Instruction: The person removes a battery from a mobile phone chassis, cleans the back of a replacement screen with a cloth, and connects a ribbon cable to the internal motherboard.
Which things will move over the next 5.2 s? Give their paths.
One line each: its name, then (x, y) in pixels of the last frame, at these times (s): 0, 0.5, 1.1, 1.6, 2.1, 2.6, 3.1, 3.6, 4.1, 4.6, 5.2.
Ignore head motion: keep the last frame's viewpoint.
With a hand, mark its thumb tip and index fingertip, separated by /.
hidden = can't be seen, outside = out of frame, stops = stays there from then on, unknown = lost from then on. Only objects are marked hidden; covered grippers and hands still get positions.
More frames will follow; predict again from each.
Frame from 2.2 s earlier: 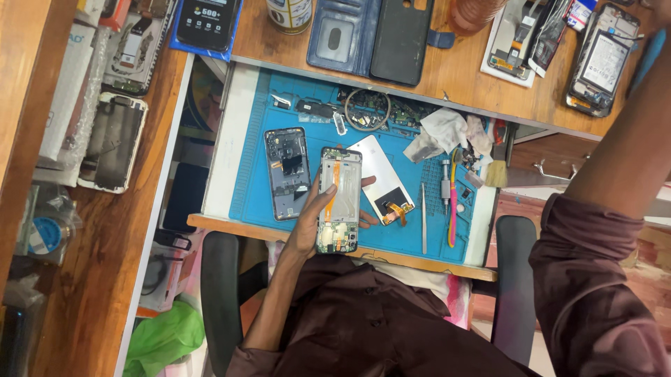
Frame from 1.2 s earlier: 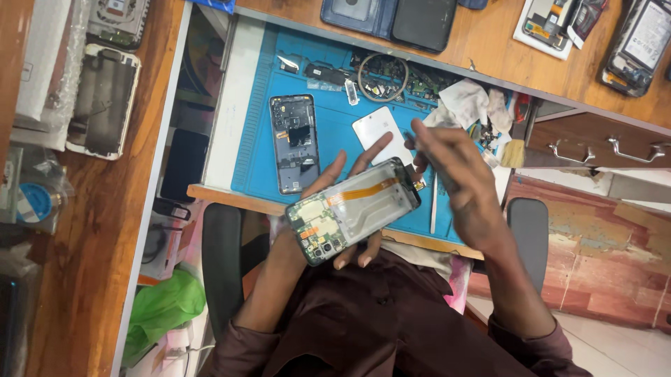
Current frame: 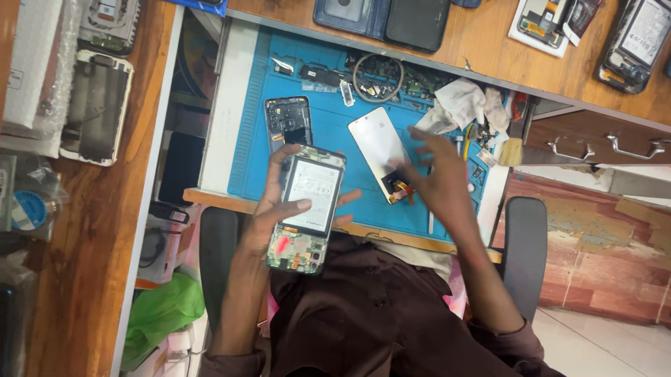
phone chassis with green motherboard: (307, 209) (330, 187) (349, 182) (380, 190) (400, 170) (391, 163) (400, 165) (391, 160) (399, 169) (383, 160) (386, 215)
phone battery with white label: (312, 195) (327, 177) (340, 167) (366, 177) hidden hidden hidden hidden hidden hidden hidden
replacement screen with orange ribbon cable: (383, 154) (383, 158) (475, 175) (522, 226) (571, 197) (585, 193) (636, 194) (613, 203) (539, 166) (386, 178) (378, 188)
left hand: (308, 205)/(297, 137) (340, 172)/(306, 123) (323, 146)/(338, 125) (346, 172)/(323, 146) (397, 193)/(398, 161) (356, 170)/(393, 141) (413, 209)/(398, 150) (413, 203)/(384, 144) (391, 192)/(386, 153) (376, 185)/(380, 147) (377, 183)/(384, 148)
right hand: (391, 166)/(412, 125) (381, 158)/(384, 144) (446, 162)/(439, 133) (402, 226)/(421, 168) (454, 170)/(465, 128) (562, 165)/(519, 142) (578, 193)/(529, 131) (490, 207)/(439, 128) (425, 187)/(460, 115) (411, 159)/(419, 118) (401, 175)/(428, 118)

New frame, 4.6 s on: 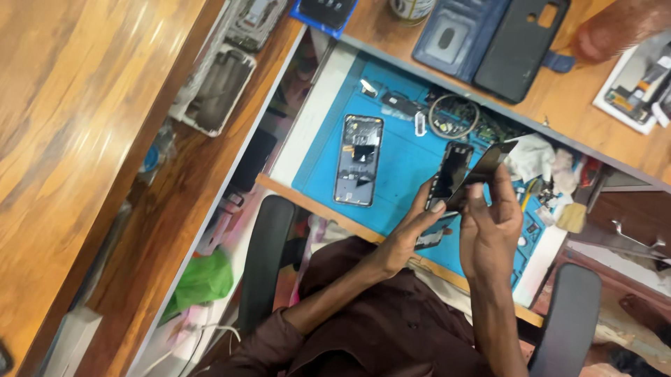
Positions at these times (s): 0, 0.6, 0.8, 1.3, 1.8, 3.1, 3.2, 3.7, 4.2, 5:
phone chassis with green motherboard: (447, 183) (437, 235) (435, 196) (430, 200) (427, 172) (451, 139) (451, 139) (446, 197) (452, 194) hidden
replacement screen with orange ribbon cable: (480, 176) (466, 182) (470, 183) (460, 194) (453, 187) (438, 196) (436, 197) (448, 194) (453, 190) hidden
left hand: (437, 202)/(445, 172) (439, 200)/(448, 174) (433, 197)/(438, 170) (434, 200)/(445, 174) (436, 203)/(431, 165) (410, 190)/(421, 161) (409, 191)/(428, 165) (436, 198)/(440, 174) (459, 194)/(457, 167) (437, 204)/(445, 202)
right hand: (475, 187)/(490, 153) (462, 200)/(500, 155) (470, 201)/(491, 167) (476, 191)/(498, 162) (472, 189)/(512, 163) (461, 198)/(482, 170) (458, 199)/(479, 168) (471, 194)/(492, 169) (475, 193)/(484, 178) outside

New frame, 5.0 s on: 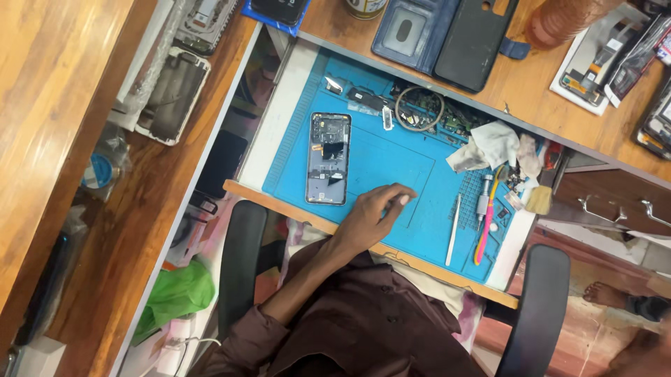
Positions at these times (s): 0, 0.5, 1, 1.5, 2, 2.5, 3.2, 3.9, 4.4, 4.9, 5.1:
dark phone frame with battery and grey metal plate: (657, 120) (657, 120) (657, 120) (657, 120) (657, 120) (657, 120) (657, 120) (657, 120) outside outside outside
left hand: (410, 197)/(418, 194) (399, 181)/(407, 178) (398, 179)/(406, 177) (401, 181)/(408, 179) (397, 181)/(405, 178) (396, 179)/(403, 176) (402, 180)/(409, 178) (400, 176)/(408, 177) stops

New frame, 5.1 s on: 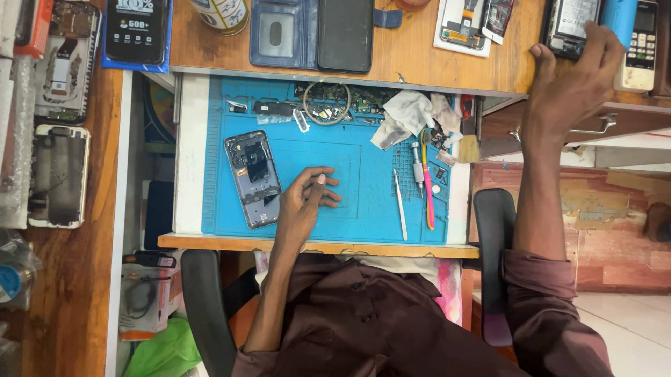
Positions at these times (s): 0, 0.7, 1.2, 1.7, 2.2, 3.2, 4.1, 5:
dark phone frame with battery and grey metal plate: (571, 19) (573, 25) (576, 17) (576, 17) (574, 11) (577, 11) (404, 136) (364, 151)
left hand: (324, 176)/(334, 173) (323, 175)/(334, 172) (322, 175)/(333, 171) (321, 175)/(333, 172) (321, 174)/(333, 171) (322, 174)/(334, 172) (329, 178)/(342, 165) (328, 157)/(294, 127)
right hand: (537, 52)/(587, 27) (537, 51)/(581, 34) (534, 55)/(574, 30) (462, 56)/(469, 44) (542, 38)/(598, 9) (554, 45)/outside (392, 179)/(426, 135) (395, 174)/(389, 151)

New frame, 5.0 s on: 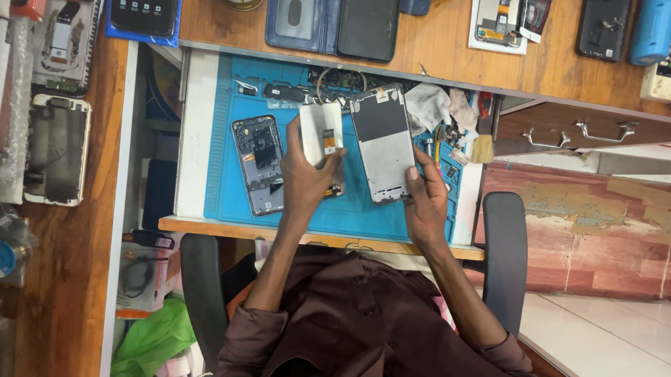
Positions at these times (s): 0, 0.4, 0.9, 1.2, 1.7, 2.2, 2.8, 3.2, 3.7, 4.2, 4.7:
dark phone frame with battery and grey metal plate: (384, 145) (383, 148) (350, 165) (333, 175) (332, 178) (326, 193) (341, 208) (359, 202) (358, 191) (395, 190) (386, 204)
white-backed display panel: (323, 141) (327, 139) (329, 122) stops
left hand: (345, 148)/(312, 114) (348, 151)/(302, 107) (335, 148)/(316, 109) (287, 145)/(335, 125) (291, 153)/(320, 121) (278, 164)/(313, 137) (289, 161)/(346, 139) (293, 160)/(353, 149) (295, 140)/(347, 123) (379, 178)/(369, 125) (381, 186)/(375, 141)
right hand: (412, 171)/(407, 147) (414, 175)/(407, 150) (375, 192)/(371, 167) (372, 191)/(361, 175) (461, 161)/(466, 149) (428, 150)/(419, 131) (414, 149)/(416, 141) (383, 175)/(384, 160) (393, 173)/(393, 167) (396, 188)/(370, 192) (381, 190)/(363, 190)

